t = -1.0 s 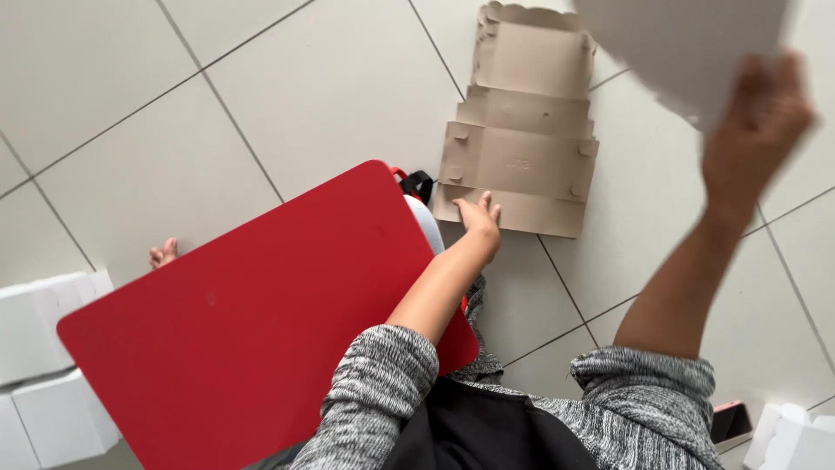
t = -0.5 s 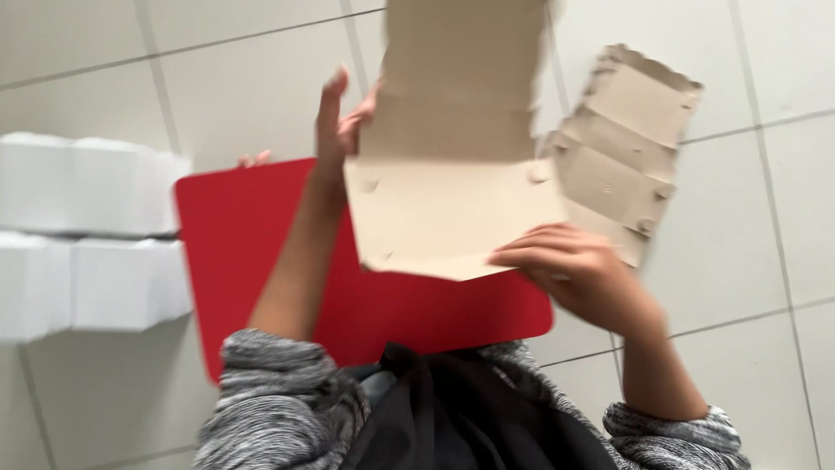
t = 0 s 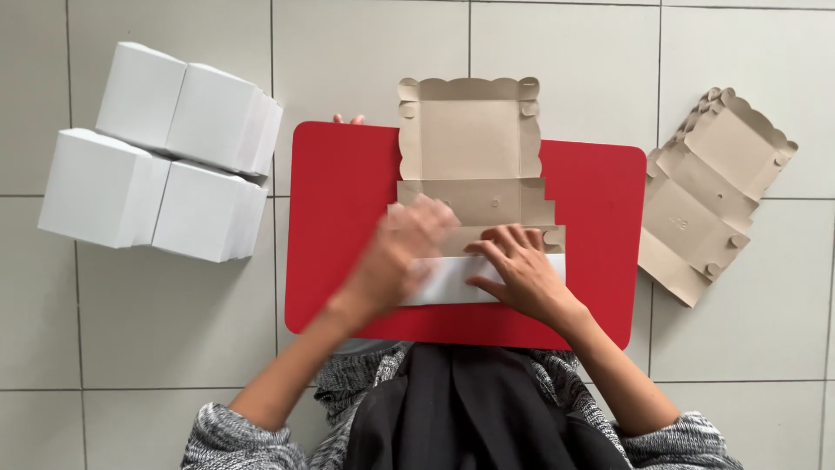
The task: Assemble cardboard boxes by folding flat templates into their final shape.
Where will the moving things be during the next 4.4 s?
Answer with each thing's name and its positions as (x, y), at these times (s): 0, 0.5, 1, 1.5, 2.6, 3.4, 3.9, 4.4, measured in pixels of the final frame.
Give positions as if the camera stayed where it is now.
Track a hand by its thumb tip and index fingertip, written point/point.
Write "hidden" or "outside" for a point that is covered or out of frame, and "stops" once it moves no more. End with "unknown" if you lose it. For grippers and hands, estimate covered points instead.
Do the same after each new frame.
white and brown cardboard box template: (472, 196) (469, 208) (467, 248) (461, 237) (463, 238) (496, 193) (474, 190) (452, 183)
left hand: (437, 254)/(451, 237) (415, 353)/(433, 282) (407, 308)/(404, 294) (433, 229)/(418, 186) (468, 224)/(463, 182) (468, 180)/(447, 169) (524, 236)/(510, 220) (504, 241)/(505, 231)
right hand: (472, 282)/(471, 250) (510, 327)/(512, 278) (550, 305)/(553, 294) (470, 247)/(482, 211) (471, 218)/(477, 183) (579, 199)/(591, 197) (537, 219)/(554, 233) (513, 237)/(519, 250)

